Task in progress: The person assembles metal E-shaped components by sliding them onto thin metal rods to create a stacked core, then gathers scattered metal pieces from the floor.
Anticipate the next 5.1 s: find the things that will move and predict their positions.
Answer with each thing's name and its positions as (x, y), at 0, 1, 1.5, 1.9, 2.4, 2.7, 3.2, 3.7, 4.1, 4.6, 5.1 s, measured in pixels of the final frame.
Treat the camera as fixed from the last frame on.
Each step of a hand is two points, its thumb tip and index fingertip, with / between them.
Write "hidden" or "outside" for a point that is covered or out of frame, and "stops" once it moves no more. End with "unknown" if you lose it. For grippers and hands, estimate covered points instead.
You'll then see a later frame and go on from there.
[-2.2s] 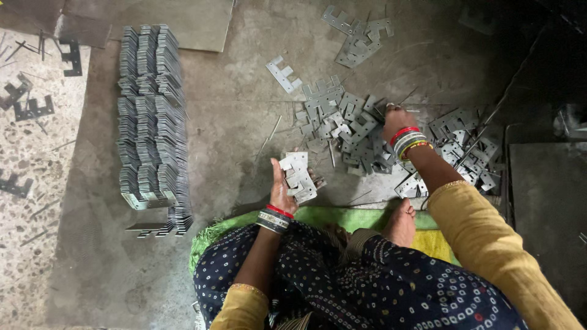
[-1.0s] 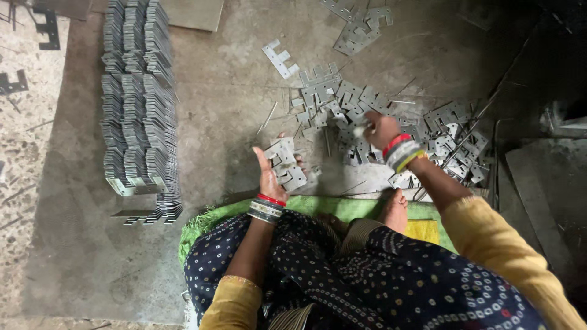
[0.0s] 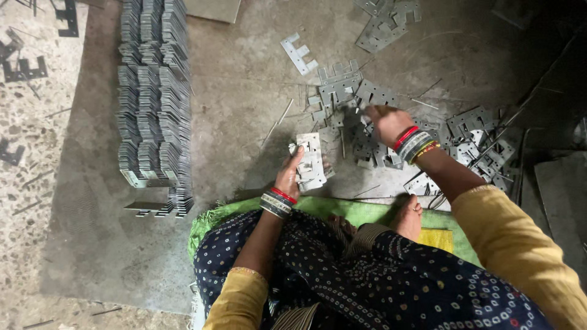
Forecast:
bundle of E-shaped metal plates: (310, 161) (309, 166) (310, 171) (313, 168) (315, 167) (314, 174) (310, 170) stops
E-shaped metal plate: hidden hidden hidden (361, 147) (319, 163) hidden hidden hidden hidden hidden hidden
left hand: (300, 148)/(315, 148) (294, 144)/(312, 140) (296, 143)/(317, 153) (305, 145)/(318, 148) (313, 158)/(315, 151) (309, 153)/(313, 150) (309, 155)/(315, 154) (315, 157)/(317, 152) (303, 144)/(316, 145) (312, 150)/(321, 149) (317, 158)/(319, 153)
right hand: (378, 123)/(370, 108) (383, 108)/(379, 97) (390, 145)/(404, 131) (382, 153)/(378, 144) (386, 142)/(383, 131) (366, 148)/(356, 136) (388, 112)/(389, 110) (387, 152)/(371, 130) (371, 152)/(369, 142) (395, 152)/(392, 138) (382, 148)/(382, 134)

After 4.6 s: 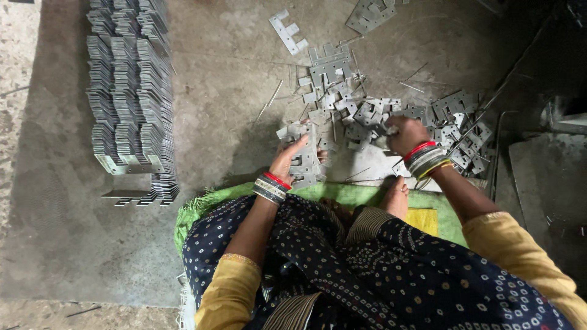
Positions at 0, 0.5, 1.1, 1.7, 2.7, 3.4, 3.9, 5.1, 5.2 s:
left hand: (305, 137)/(314, 136) (310, 146)/(312, 141) (303, 142)/(307, 137) (302, 148)/(303, 142) (294, 137)/(297, 131) (277, 132)/(296, 130) (282, 135)/(292, 133) (290, 136)/(294, 131) (287, 134)/(295, 131)
right hand: (388, 141)/(385, 125) (374, 136)/(375, 122) (423, 125)/(411, 107) (395, 113)/(413, 97) (375, 147)/(376, 124) (362, 136)/(361, 121) (375, 128)/(380, 116) (318, 146)/(313, 126) (315, 145)/(311, 125)

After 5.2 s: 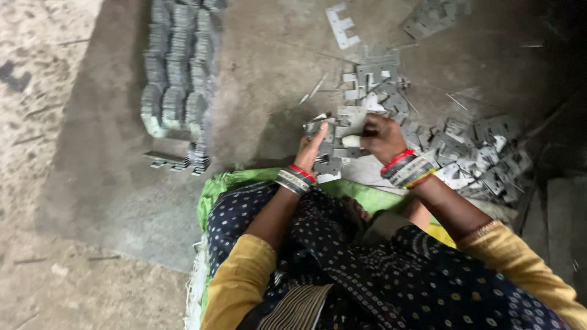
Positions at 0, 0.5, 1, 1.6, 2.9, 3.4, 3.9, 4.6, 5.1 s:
bundle of E-shaped metal plates: (325, 147) (322, 148) (324, 145) (314, 148) (321, 148) (322, 148) (320, 146) (319, 126) (306, 130)
left hand: (324, 126)/(331, 125) (299, 118)/(327, 124) (305, 121)/(326, 124) (301, 125)/(325, 128) (303, 123)/(326, 130) (310, 128)/(321, 131) (310, 128)/(323, 120) (313, 139)/(317, 127) (269, 100)/(301, 103)
right hand: (352, 140)/(351, 120) (368, 171)/(357, 167) (384, 144)/(375, 134) (368, 123)/(356, 110) (394, 127)/(375, 118) (395, 90)/(382, 78) (408, 108)/(396, 100) (329, 150)/(336, 111) (313, 148)/(327, 112)

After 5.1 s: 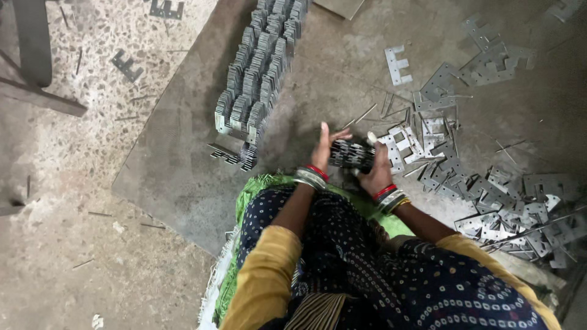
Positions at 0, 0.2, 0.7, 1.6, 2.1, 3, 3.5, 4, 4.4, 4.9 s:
bundle of E-shaped metal plates: (351, 154) (353, 155) (352, 156) (349, 144) (345, 137) (250, 138) (243, 140) hidden hidden hidden
long stacked row of E-shaped plates: (259, 66) (259, 66) (259, 66) (259, 53) (259, 54) (263, 62) (263, 64) (271, 46) (264, 42) (261, 42)
left hand: (323, 122)/(351, 130) (327, 133)/(344, 125) (327, 132)/(337, 124) (228, 130)/(205, 88) (234, 128)/(210, 114) (212, 103)/(223, 103) (205, 101)/(224, 94) (240, 133)/(218, 119) (242, 130)/(214, 116) (247, 134)/(213, 114)
right hand: (355, 172)/(374, 140) (355, 174)/(375, 139) (355, 172)/(373, 136) (356, 161)/(361, 130) (354, 145)/(346, 125) (248, 152)/(268, 115) (245, 149)/(270, 120) (244, 134)/(238, 111) (241, 133)/(233, 106) (245, 131)/(235, 100)

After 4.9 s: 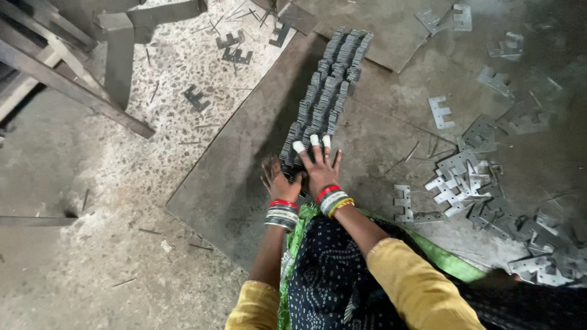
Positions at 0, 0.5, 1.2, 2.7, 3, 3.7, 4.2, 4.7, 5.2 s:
long stacked row of E-shaped plates: (326, 96) (324, 98) (324, 94) (317, 125) stops
small bundle of E-shaped metal plates: hidden hidden hidden hidden hidden hidden (466, 236) (497, 248) (440, 191)
left hand: (300, 173)/(273, 153) (289, 107)/(292, 108) (311, 33)/(324, 48) outside outside (465, 275)/(466, 271) (464, 250)/(466, 248) (511, 246)/(513, 236) (448, 180)/(445, 178)
right hand: (303, 170)/(299, 142) (310, 130)/(336, 121) (343, 67)/(361, 63) outside outside (526, 285)/(535, 267) (534, 275)/(538, 264) (555, 247)/(553, 236) (487, 187)/(484, 169)

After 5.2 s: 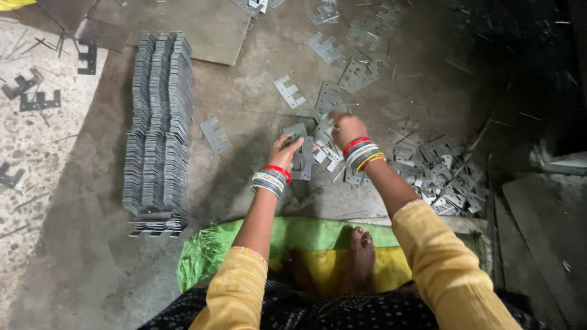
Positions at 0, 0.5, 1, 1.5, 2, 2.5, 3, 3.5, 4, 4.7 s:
small bundle of E-shaped metal plates: (299, 151) (292, 147) (294, 144) (294, 144) (298, 153) (289, 157) (292, 159) (293, 156) (286, 154) (311, 161)
left hand: (300, 139)/(299, 138) (277, 128)/(289, 129) (287, 131)/(292, 124) (271, 125)/(289, 122) (280, 131)/(299, 134) (276, 136)/(295, 138) (274, 137)/(298, 137) (275, 132)/(301, 137) (276, 133)/(291, 133) (300, 138)/(320, 146)
right hand: (334, 132)/(326, 117) (324, 120)/(323, 109) (335, 124)/(341, 115) (346, 133)/(338, 119) (336, 145)/(331, 129) (332, 154)/(329, 143) (343, 144)/(351, 132) (332, 143)/(320, 139) (340, 134)/(334, 124) (379, 168)/(375, 153)

